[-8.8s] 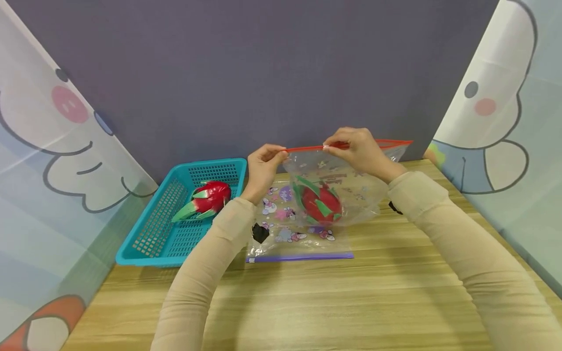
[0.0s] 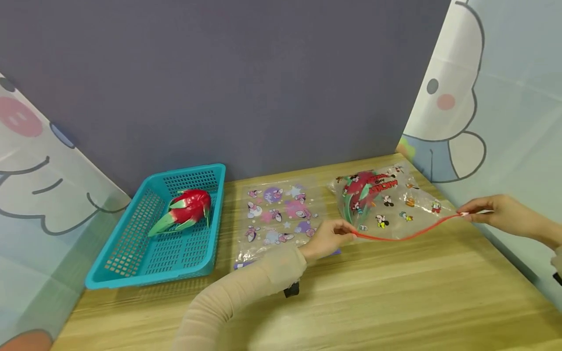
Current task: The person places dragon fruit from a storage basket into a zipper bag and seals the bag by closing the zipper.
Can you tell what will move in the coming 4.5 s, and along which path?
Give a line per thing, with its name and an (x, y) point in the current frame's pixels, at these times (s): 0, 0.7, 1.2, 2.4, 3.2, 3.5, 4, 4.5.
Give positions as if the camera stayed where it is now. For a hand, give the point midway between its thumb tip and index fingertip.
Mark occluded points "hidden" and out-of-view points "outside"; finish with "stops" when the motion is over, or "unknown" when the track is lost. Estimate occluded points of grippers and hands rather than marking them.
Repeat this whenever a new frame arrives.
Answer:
purple-zipper clear bag: (281, 218) (281, 218) (281, 218) (281, 218) (281, 218) (280, 217) (280, 217) (277, 204)
left hand: (361, 238) (363, 245) (352, 234) (246, 246) (251, 251) (251, 250) (252, 254) (256, 244)
right hand: (471, 218) (465, 224) (459, 207) (296, 246) (292, 261) (293, 260) (292, 252) (296, 219)

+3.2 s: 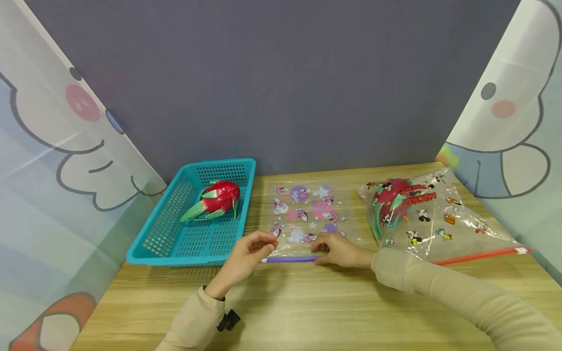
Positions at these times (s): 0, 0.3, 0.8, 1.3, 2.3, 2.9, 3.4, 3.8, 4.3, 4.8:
purple-zipper clear bag: (306, 217) (305, 217) (305, 217) (303, 204) (300, 215) (302, 217) (315, 211) (322, 190) (326, 193) (321, 196)
left hand: (274, 248) (274, 248) (275, 251) (280, 242) (276, 189) (280, 190) (286, 187) (293, 195) (278, 199) (274, 202)
right hand: (313, 263) (315, 262) (314, 254) (321, 221) (297, 214) (300, 212) (327, 202) (341, 160) (358, 157) (353, 165)

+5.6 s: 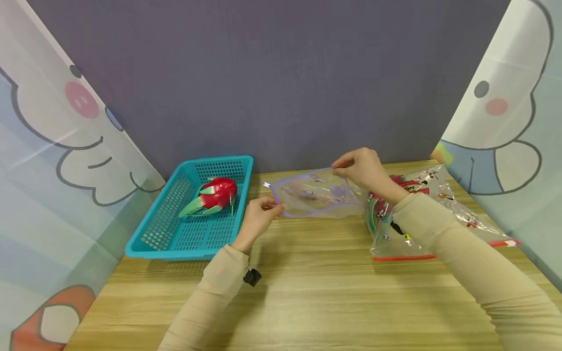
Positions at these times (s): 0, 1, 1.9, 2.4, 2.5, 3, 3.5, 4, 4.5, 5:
left hand: (282, 208) (265, 228) (205, 187) (217, 187) (219, 188) (218, 195) (216, 197) (218, 194) (218, 193) (213, 193)
right hand: (335, 170) (331, 178) stops

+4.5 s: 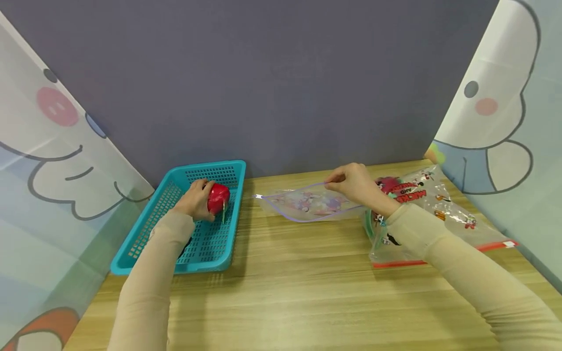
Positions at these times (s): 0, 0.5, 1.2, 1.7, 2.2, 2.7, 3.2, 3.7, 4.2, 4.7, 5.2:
purple-zipper clear bag: (309, 203) (309, 204) (309, 205) (309, 204) (309, 203) (307, 205) (318, 209) stops
red and green dragon fruit: (216, 199) (213, 199) (217, 193) (228, 188) (237, 191) (260, 199) (290, 208) (299, 216) (300, 214) (298, 210) (293, 200)
left hand: (209, 200) (205, 200) (207, 194) (219, 190) (229, 191) (254, 197) (286, 209) (296, 218) (297, 216) (295, 210) (292, 202)
right hand: (327, 186) (327, 187) (325, 188) (324, 186) (320, 185) (313, 188) stops

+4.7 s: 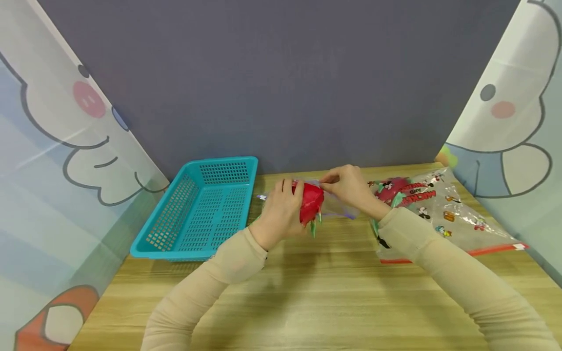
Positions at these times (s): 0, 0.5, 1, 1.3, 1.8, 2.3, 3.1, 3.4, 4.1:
purple-zipper clear bag: (331, 204) (331, 202) (332, 204) (316, 189) (315, 186) (306, 178) (305, 170) (304, 171) (293, 167)
red and green dragon fruit: (308, 203) (304, 193) (312, 205) (317, 212) (315, 207) (309, 199) (310, 187) (312, 191) (301, 181)
left hand: (305, 204) (302, 196) (309, 208) (316, 214) (315, 212) (308, 204) (317, 193) (316, 193) (308, 185)
right hand: (321, 185) (324, 186) (322, 183) (322, 182) (324, 185) (316, 188) (310, 193) (317, 187) (314, 186)

